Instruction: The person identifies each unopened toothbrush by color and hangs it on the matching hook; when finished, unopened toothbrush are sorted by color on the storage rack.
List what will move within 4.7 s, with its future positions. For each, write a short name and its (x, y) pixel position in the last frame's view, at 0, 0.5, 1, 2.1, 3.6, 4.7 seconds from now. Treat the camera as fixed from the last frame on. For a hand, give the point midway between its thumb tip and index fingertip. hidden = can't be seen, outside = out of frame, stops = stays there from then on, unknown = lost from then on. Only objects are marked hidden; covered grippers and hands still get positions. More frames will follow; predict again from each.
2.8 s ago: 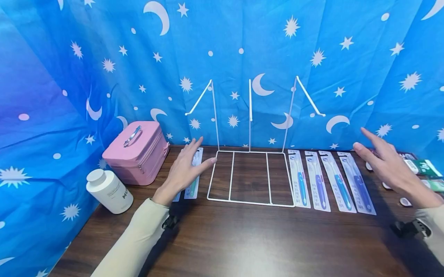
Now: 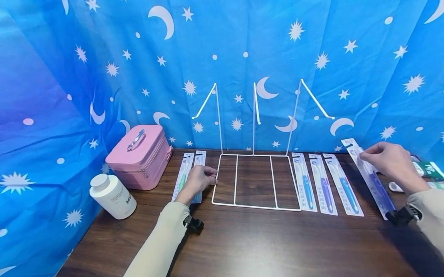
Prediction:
packaged purple toothbrush: (370, 178) (368, 165) (358, 154) (331, 158) (300, 115) (299, 114)
right hand: (367, 155) (368, 139) (366, 130) (340, 136) (311, 103) (341, 139)

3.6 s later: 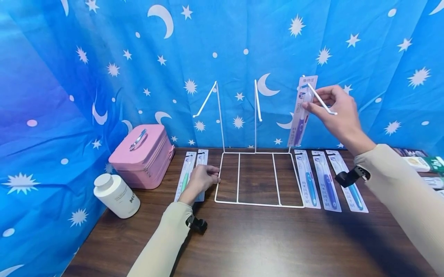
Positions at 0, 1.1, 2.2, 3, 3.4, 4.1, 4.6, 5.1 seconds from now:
packaged blue toothbrush: (346, 181) (346, 181) (346, 181) (353, 178) (355, 172) (364, 150) (339, 154) (284, 162)
right hand: (313, 99) (344, 136) (345, 161) (349, 153) (354, 144) (375, 120) (354, 123) (290, 137)

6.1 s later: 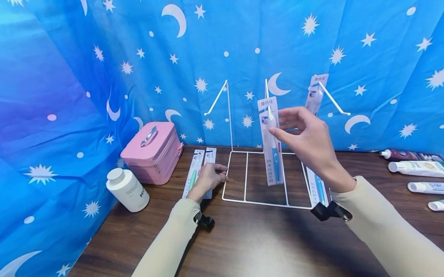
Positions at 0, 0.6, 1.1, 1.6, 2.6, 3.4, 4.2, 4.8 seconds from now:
packaged blue toothbrush: (271, 142) (266, 124) (265, 118) (265, 113) stops
right hand: (278, 122) (275, 108) (274, 101) (280, 106) (338, 142) (337, 156) (337, 162) (343, 153)

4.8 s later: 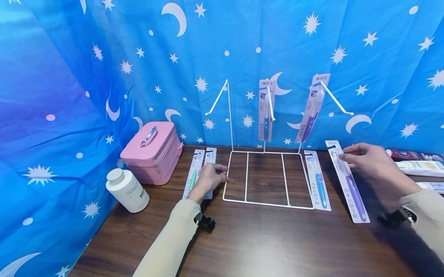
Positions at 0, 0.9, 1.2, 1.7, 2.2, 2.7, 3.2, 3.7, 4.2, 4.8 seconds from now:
packaged purple toothbrush: (348, 182) (368, 155) (370, 154) (356, 157) (343, 150) (326, 130) (321, 121) (319, 118) (316, 117) (316, 117)
right hand: (344, 153) (379, 127) (382, 125) (367, 129) (351, 129) (339, 113) (332, 103) (330, 102) (335, 115) (332, 136)

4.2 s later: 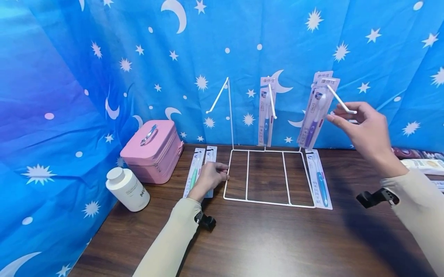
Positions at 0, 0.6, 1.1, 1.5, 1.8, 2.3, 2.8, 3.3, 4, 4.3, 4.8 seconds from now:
packaged blue toothbrush: (318, 179) (318, 179) (318, 179) (318, 179) (321, 178) (329, 176) (338, 173) (349, 162) (376, 145) (366, 151) (311, 164)
right hand: (337, 113) (334, 135) (322, 148) (320, 155) (320, 157) (330, 155) (339, 146) (357, 136) (393, 113) (382, 122) (317, 139)

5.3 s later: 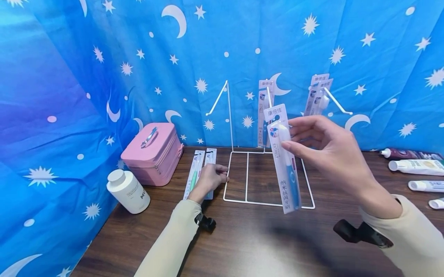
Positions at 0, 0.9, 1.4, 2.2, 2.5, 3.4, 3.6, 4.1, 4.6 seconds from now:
packaged blue toothbrush: (284, 158) (271, 145) (268, 132) (268, 123) stops
right hand: (290, 136) (280, 126) (277, 117) (276, 109) (277, 111) (301, 148) (307, 155) (316, 166) (317, 176)

